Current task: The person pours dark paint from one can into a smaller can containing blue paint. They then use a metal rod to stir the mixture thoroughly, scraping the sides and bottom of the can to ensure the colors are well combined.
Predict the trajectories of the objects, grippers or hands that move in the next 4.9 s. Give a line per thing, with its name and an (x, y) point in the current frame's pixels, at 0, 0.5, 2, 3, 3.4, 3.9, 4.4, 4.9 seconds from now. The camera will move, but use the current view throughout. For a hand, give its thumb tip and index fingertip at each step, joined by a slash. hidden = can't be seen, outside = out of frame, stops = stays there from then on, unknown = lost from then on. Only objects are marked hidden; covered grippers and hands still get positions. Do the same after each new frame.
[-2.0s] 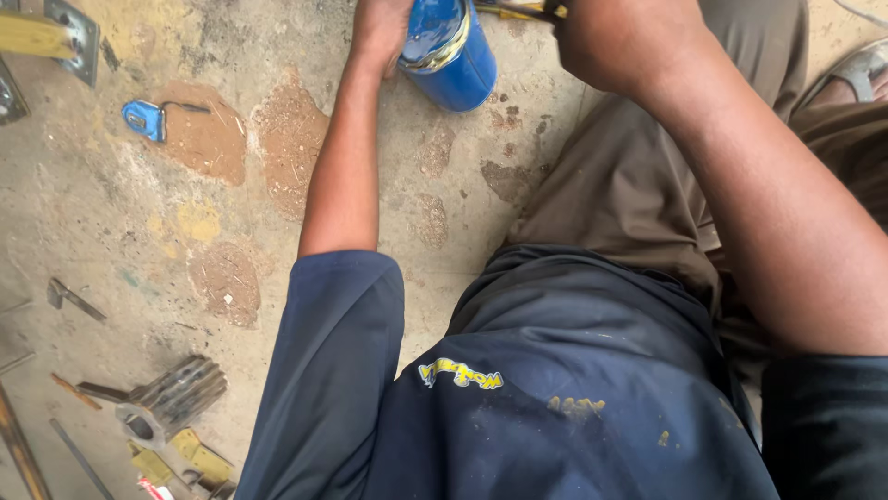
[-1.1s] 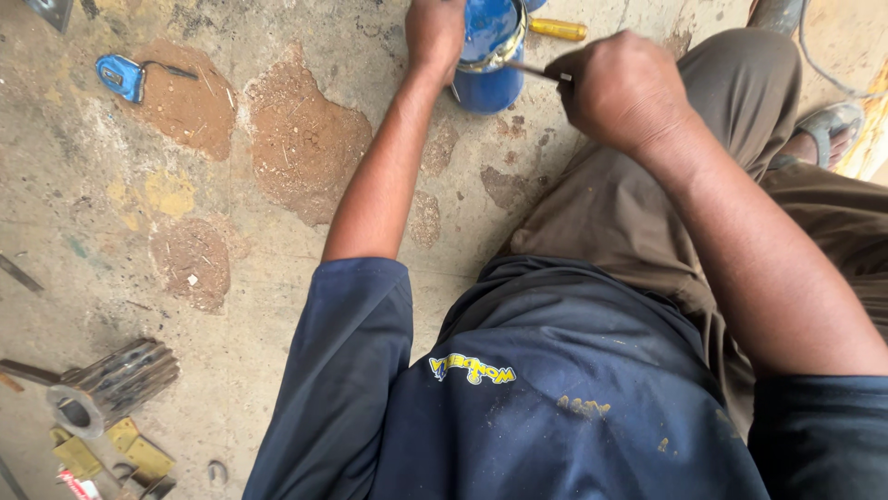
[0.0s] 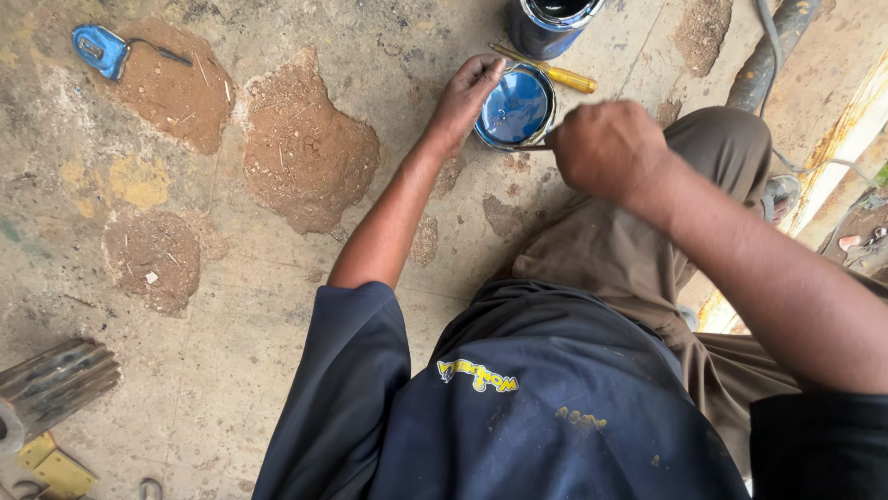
small blue paint can with lid: (513, 107) (513, 104) (514, 108) (515, 100) (470, 115) (486, 112) stops
thin metal rod tool: (534, 147) (545, 135) (520, 174) (529, 165) (576, 149) (580, 140) (546, 160) (533, 162)
left hand: (501, 62)/(508, 64) (510, 75)/(513, 66) (513, 66)/(512, 53) (494, 75)/(491, 61) (493, 96)/(500, 75) (489, 156)/(467, 61) (489, 107)/(471, 58) (485, 63)/(487, 71)
right hand: (572, 148)/(581, 154) (573, 132)/(561, 131) (534, 195)/(527, 165) (532, 190)/(533, 164) (582, 175)/(586, 154) (576, 164)/(583, 146) (557, 182)/(549, 163) (552, 186)/(540, 168)

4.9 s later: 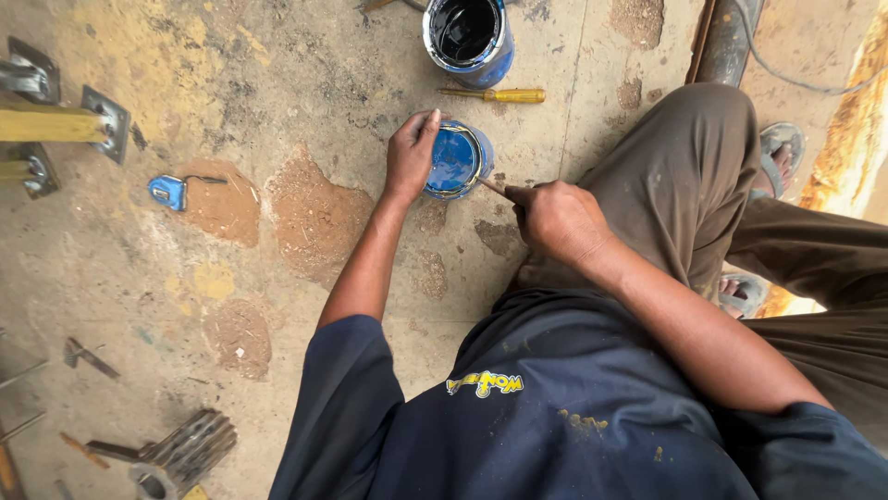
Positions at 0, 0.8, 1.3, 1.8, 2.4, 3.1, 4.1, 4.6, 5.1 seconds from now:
small blue paint can with lid: (457, 158) (459, 156) (460, 156) (464, 152) (466, 141) (472, 142) (469, 143) (466, 153) (471, 156)
thin metal rod tool: (498, 190) (506, 177) (503, 154) (505, 173) (483, 179) (492, 182) (471, 186) (478, 170) (493, 199)
left hand: (435, 115)/(445, 117) (427, 115)/(446, 116) (442, 119)/(446, 118) (448, 113)/(448, 112) (444, 104)/(450, 101) (453, 107)/(457, 111) (450, 106)/(454, 110) (447, 114)/(452, 118) (448, 120)/(453, 119)
right hand: (521, 208)/(509, 193) (534, 207)/(525, 187) (529, 151)/(520, 153) (534, 181)/(540, 179) (504, 195)/(501, 177) (522, 205)/(519, 192) (494, 207)/(484, 199) (485, 149)/(483, 150) (514, 241)/(501, 206)

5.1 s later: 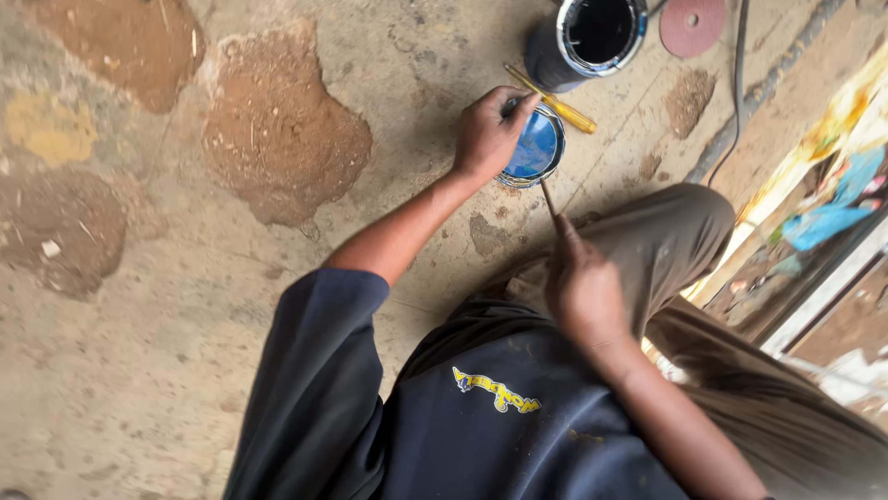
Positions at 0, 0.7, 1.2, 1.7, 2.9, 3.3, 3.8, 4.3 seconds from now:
small blue paint can with lid: (529, 146) (517, 152) (520, 164) (516, 167) (527, 168) (528, 161) (534, 178) (501, 156)
thin metal rod tool: (551, 204) (581, 168) (581, 174) (562, 185) (549, 177) (563, 175) (549, 194) (534, 196)
left hand: (533, 99)/(526, 99) (504, 108)/(499, 100) (513, 121)/(518, 120) (500, 113)/(514, 113) (518, 121)/(521, 118) (546, 118)/(538, 121) (560, 125)/(550, 131) (527, 115)/(517, 104)
right hand: (554, 253)/(556, 215) (586, 207)/(583, 214) (603, 202)/(590, 195) (577, 202)/(571, 190) (582, 195)/(567, 172) (576, 206)/(575, 198) (577, 222)/(570, 185) (553, 221)/(544, 215)

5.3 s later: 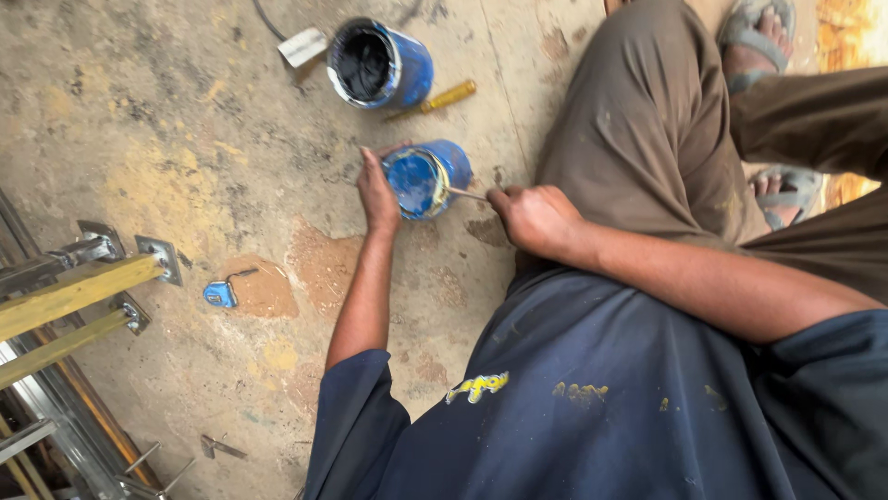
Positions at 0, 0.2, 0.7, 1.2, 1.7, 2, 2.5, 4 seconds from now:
small blue paint can with lid: (426, 178) (417, 175) (411, 163) (404, 170) (396, 183) (391, 180) (391, 180) (423, 183)
thin metal rod tool: (472, 194) (459, 183) (449, 161) (440, 139) (464, 154) (471, 156) (469, 158) (468, 192)
left hand: (362, 149)/(401, 145) (353, 141)/(395, 136) (341, 130)/(384, 126) (353, 140)/(374, 141) (338, 137)/(367, 146) (334, 133)/(362, 142) (330, 135)/(358, 144) (377, 157)/(392, 156)
right hand: (508, 213)/(497, 201) (497, 199)/(488, 188) (476, 158)/(476, 160) (479, 159)/(480, 159) (501, 171)/(493, 168) (502, 171)/(495, 169) (500, 171)/(494, 170) (488, 199)/(487, 192)

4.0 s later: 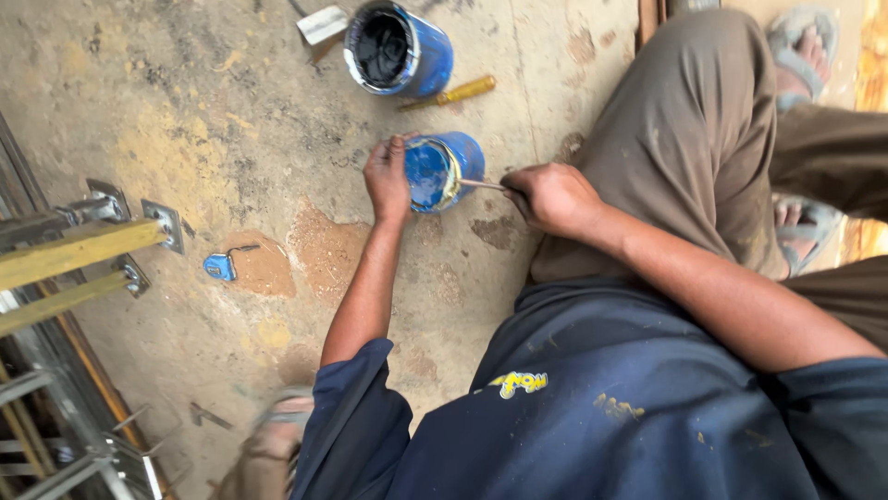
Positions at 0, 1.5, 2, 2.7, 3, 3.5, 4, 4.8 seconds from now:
small blue paint can with lid: (443, 171) (427, 170) (424, 160) (447, 168) (448, 172) (456, 167) (465, 172) (484, 169)
thin metal rod tool: (487, 185) (463, 180) (444, 154) (484, 181) (490, 188) (507, 131) (463, 143) (468, 135)
left hand: (399, 138)/(414, 139) (373, 119)/(384, 144) (367, 111)/(387, 120) (402, 148)/(414, 150) (399, 145)/(414, 146) (407, 149)/(417, 150) (495, 208)/(422, 158) (510, 189)/(444, 148)
right hand: (507, 195)/(507, 188) (489, 188)/(490, 185) (473, 165)/(475, 165) (509, 196)/(497, 191) (504, 197)/(502, 204) (514, 144)/(514, 149) (459, 157)/(486, 147) (466, 144)/(482, 125)

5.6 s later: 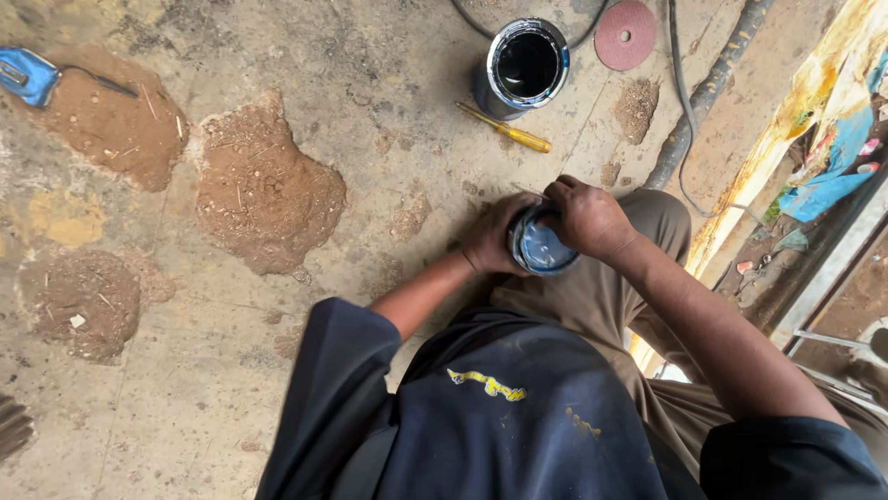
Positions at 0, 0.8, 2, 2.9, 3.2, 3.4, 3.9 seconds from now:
small blue paint can with lid: (541, 239) (545, 253) (506, 207) (482, 205) stops
thin metal rod tool: (534, 192) (531, 200) (583, 205) (531, 211) (528, 215) stops
left hand: (537, 269)/(533, 196) (543, 263)/(530, 211) (477, 193)/(461, 169) (456, 167)/(456, 168) stops
right hand: (541, 224)/(551, 200) (541, 211)/(557, 213) (597, 230)/(590, 208) (561, 245)/(544, 210) (557, 247)/(538, 215) (556, 252)/(538, 215) (546, 254)/(536, 215)

